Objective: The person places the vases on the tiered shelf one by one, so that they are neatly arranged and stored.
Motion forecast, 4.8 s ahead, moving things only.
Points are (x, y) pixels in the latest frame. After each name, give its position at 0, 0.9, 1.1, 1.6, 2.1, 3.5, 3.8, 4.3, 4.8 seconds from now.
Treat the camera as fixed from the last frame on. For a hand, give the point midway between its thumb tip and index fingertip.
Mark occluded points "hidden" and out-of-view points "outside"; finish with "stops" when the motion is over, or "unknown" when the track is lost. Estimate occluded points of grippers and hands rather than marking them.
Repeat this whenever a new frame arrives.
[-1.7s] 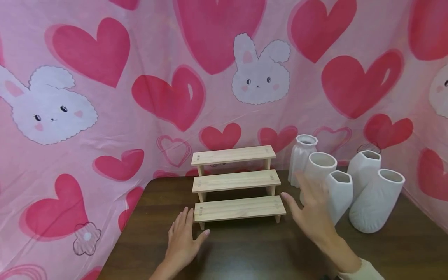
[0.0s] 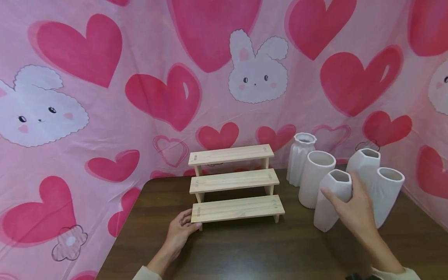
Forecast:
white faceted vase: (331, 201) (332, 201) (331, 202) (321, 206) (308, 206) (243, 192) (230, 188) (217, 185) (213, 187)
right hand: (337, 182) (335, 184) (334, 185) (324, 188) (310, 186) (237, 173) (223, 170) (207, 170) (202, 173)

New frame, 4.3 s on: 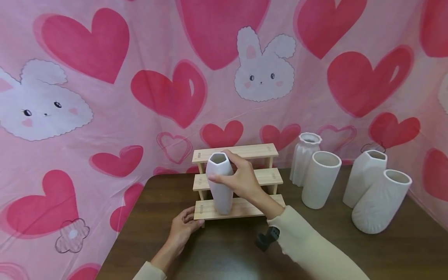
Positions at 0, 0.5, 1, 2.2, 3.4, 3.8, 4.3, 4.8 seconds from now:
right hand: (212, 168) (207, 171) (207, 170) (249, 167) (315, 161) (359, 155) (403, 164) (390, 175)

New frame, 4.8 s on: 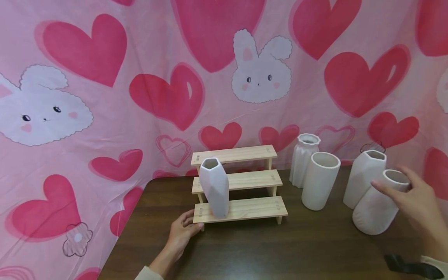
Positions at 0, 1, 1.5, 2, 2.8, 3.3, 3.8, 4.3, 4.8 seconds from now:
white leaf-textured tapered vase: (379, 204) (382, 206) (376, 204) (358, 202) (313, 189) (280, 187) (261, 186) (255, 186) (256, 186)
right hand: (390, 175) (391, 178) (383, 174) (364, 170) (316, 160) (277, 160) (255, 163) (248, 163) (248, 164)

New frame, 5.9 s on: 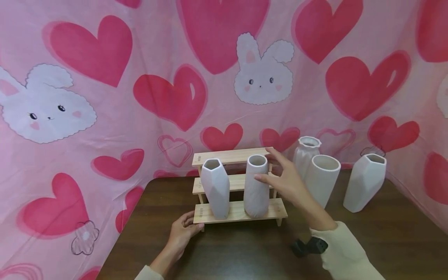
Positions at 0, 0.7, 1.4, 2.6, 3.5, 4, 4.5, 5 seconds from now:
white cylindrical vase: (323, 182) (323, 182) (323, 182) (322, 186) (320, 187) (322, 188) (322, 177) (317, 170)
right hand: (260, 161) (292, 156) (338, 158) (328, 170) (328, 169) (330, 167) (330, 152) (324, 138)

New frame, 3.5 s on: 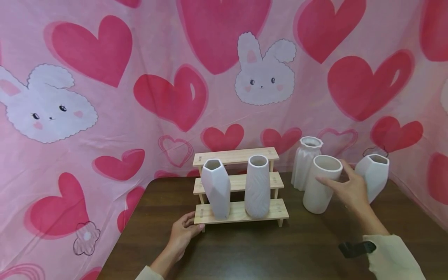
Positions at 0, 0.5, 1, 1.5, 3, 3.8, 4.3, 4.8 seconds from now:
white cylindrical vase: (321, 185) (321, 184) (320, 170) (314, 158) (264, 125) (236, 141) (229, 149) (228, 155)
right hand: (329, 169) (331, 167) (332, 152) (325, 137) (267, 103) (233, 123) (226, 132) (223, 137)

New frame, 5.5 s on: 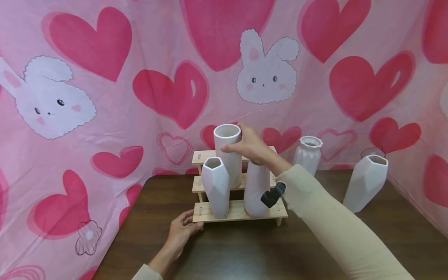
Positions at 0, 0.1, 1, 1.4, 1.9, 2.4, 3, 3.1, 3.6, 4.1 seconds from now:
right hand: (226, 139) (225, 139) (277, 139) (301, 146) (348, 150) (374, 159) (374, 168) (375, 167) (373, 168) (366, 156)

